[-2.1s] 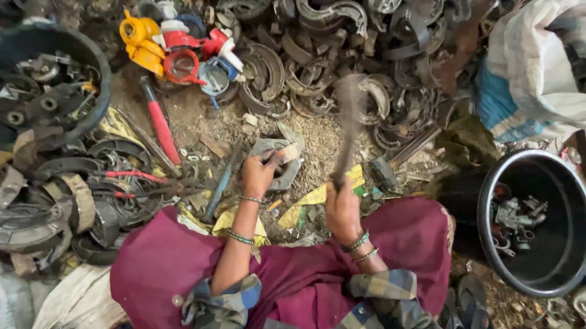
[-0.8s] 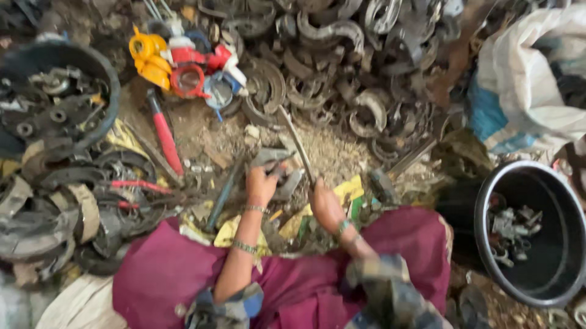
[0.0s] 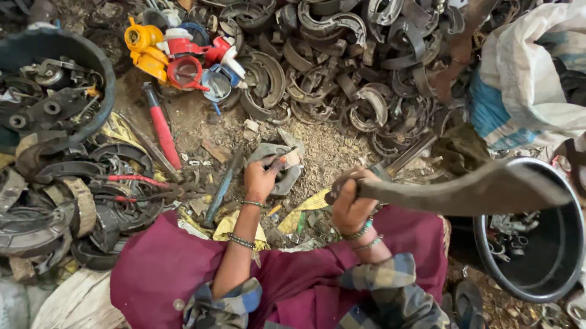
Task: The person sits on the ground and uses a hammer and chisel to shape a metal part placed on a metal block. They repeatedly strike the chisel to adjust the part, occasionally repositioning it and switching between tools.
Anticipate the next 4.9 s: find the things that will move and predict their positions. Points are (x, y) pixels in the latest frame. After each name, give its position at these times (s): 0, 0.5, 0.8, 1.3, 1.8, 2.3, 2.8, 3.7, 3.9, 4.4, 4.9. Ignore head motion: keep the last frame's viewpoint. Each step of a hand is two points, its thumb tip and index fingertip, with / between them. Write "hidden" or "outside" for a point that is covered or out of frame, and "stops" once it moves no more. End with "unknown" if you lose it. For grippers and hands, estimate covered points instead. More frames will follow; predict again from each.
curved machete-like blade: (440, 195) (431, 191) (329, 138) (321, 128) (330, 117) (340, 122) (329, 103) (312, 158) (399, 132) (324, 157) (312, 175)
curved brake shoe with tan lining: (285, 161) (283, 161) (284, 158) (284, 161) (283, 161) (283, 157) (282, 159) (282, 170) (283, 163) (267, 155) (271, 173)
left hand: (284, 160)/(276, 158) (283, 160)/(276, 158) (281, 159)/(277, 157) (284, 163)/(274, 161) (282, 164)/(277, 163) (281, 165)/(277, 171) (280, 163)/(276, 164) (279, 160)/(274, 156) (278, 160)/(272, 157) (260, 156)/(258, 155) (282, 189)/(278, 180)
right hand: (341, 181)/(340, 178) (343, 181)/(342, 178) (322, 181)/(329, 180) (316, 183)/(325, 184) (320, 176)/(328, 177) (329, 185)/(335, 185) (322, 168)/(331, 170) (310, 179)/(314, 176) (344, 176)/(346, 172) (323, 203)/(330, 202) (311, 204)/(316, 202)

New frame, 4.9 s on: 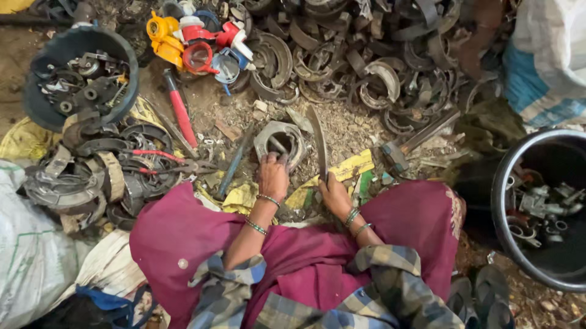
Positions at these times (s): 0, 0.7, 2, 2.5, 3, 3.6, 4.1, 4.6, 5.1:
curved machete-like blade: (321, 152) (331, 140) (301, 147) (371, 141) (419, 177) (320, 144) (316, 140) (314, 138) (320, 132)
curved brake shoe with tan lining: (278, 150) (280, 151) (280, 151) (292, 150) (293, 149) (289, 148) stops
left hand: (289, 165)/(285, 157) (291, 167)/(287, 166) (291, 160)/(275, 146) (287, 162)/(281, 148) (283, 160)/(283, 156) (283, 156)/(280, 150) (282, 155)/(279, 154) (279, 148)/(278, 148) (277, 143)/(276, 146)
right hand: (319, 181)/(326, 180) (321, 175)/(328, 171) (310, 181)/(317, 178) (336, 180)/(342, 171) (353, 173)/(355, 170) (327, 166)/(332, 160) (325, 171)/(332, 157) (323, 170)/(328, 167) (323, 167)/(329, 160)

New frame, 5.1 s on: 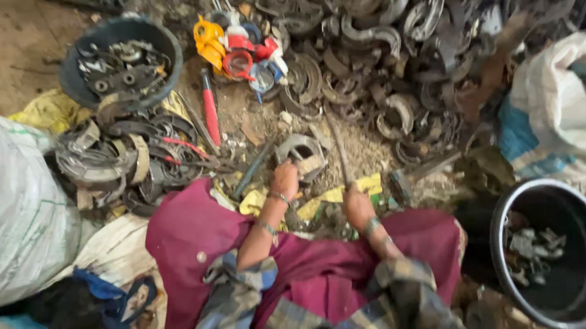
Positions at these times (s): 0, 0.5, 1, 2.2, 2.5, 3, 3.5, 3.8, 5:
curved machete-like blade: (342, 157) (346, 152) (351, 156) (339, 181) (339, 181) (337, 179) (335, 184) stops
curved brake shoe with tan lining: (307, 165) (308, 170) (308, 175) (311, 172) (315, 165) (315, 177) (307, 179) (305, 176) (303, 175)
left hand: (297, 163)/(295, 166) (295, 169)/(298, 163) (296, 173)/(298, 168) (316, 182)/(305, 167) (316, 163)/(312, 163) (310, 159)/(303, 176) (301, 165)/(297, 181) (312, 175)/(300, 174) (316, 171)/(292, 181)
right hand: (341, 190)/(346, 185) (345, 187)/(353, 180) (350, 188)/(358, 181) (333, 208)/(341, 207) (333, 208)/(341, 208) (332, 208)/(341, 207) (329, 207)/(339, 205) (342, 197)/(350, 192) outside

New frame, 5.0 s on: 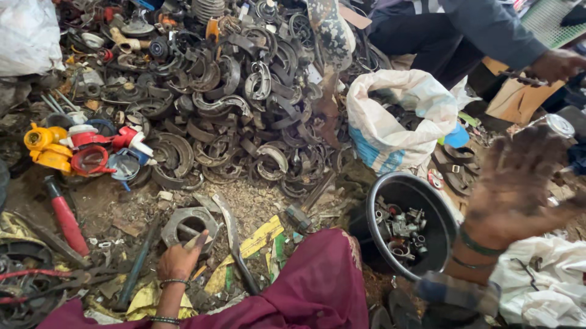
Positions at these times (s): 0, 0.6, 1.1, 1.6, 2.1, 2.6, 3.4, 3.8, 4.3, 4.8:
curved machete-like blade: (233, 245) (233, 245) (233, 245) (233, 245) (236, 242) (242, 245) (271, 219) (270, 201) (293, 217) (296, 219)
curved brake shoe with tan lining: (195, 242) (201, 237) (200, 235) (197, 234) (201, 217) (194, 221) (202, 226) (201, 221) (204, 224) (204, 227)
left hand: (206, 233)/(186, 253) (200, 229)/(185, 247) (197, 226)/(186, 242) (188, 227)/(181, 243) (195, 207)/(192, 232) (173, 206)/(182, 230) (190, 212)/(190, 235) stops
right hand: outside/(557, 147) outside (583, 204)/outside (340, 188)/(335, 171) (242, 277)/(254, 265) (242, 279)/(246, 273) (244, 269)/(252, 255) (251, 258)/(258, 244) (251, 260)/(260, 250) (245, 253)/(253, 246)

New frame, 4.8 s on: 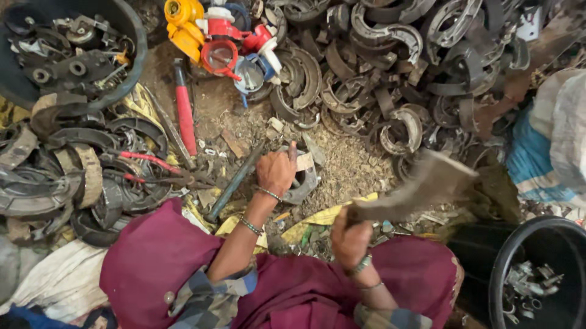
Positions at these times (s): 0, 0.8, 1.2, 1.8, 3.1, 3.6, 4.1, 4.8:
curved machete-like blade: (403, 199) (387, 157) (354, 141) (399, 168) (392, 146) (397, 192) (352, 157) (338, 144)
right hand: (333, 207)/(342, 202) (337, 205)/(347, 196) (331, 202)/(341, 194) (336, 197)/(347, 192) (339, 194)/(348, 191) (331, 196)/(337, 190) (322, 195)/(333, 189) (323, 195)/(334, 189)

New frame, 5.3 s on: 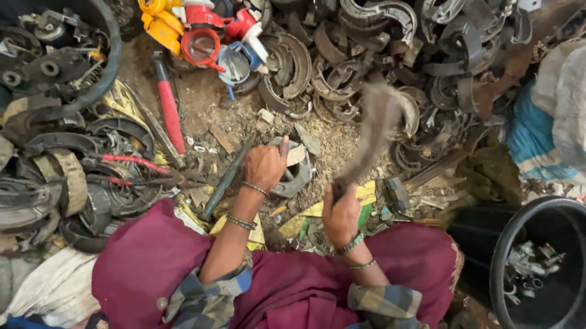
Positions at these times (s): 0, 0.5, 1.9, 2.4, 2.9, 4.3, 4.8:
curved machete-like blade: (368, 146) (381, 167) (329, 156) (326, 159) (307, 165) (317, 166) (310, 168)
curved brake shoe with tan lining: (292, 156) (294, 155) (277, 167) (281, 167) (278, 171) (287, 178) (277, 154)
left hand: (287, 140)/(274, 161) (288, 139)/(273, 160) (289, 191)/(285, 189) (287, 192)/(286, 192) (289, 196)/(289, 195) (285, 184)/(280, 179) (279, 167)/(271, 147)
right hand: (324, 189)/(337, 184) (323, 189)/(334, 185) (319, 206)/(330, 195) (318, 207)/(326, 198) (315, 209)/(322, 202) (315, 208)/(324, 200) (314, 212)/(324, 199)

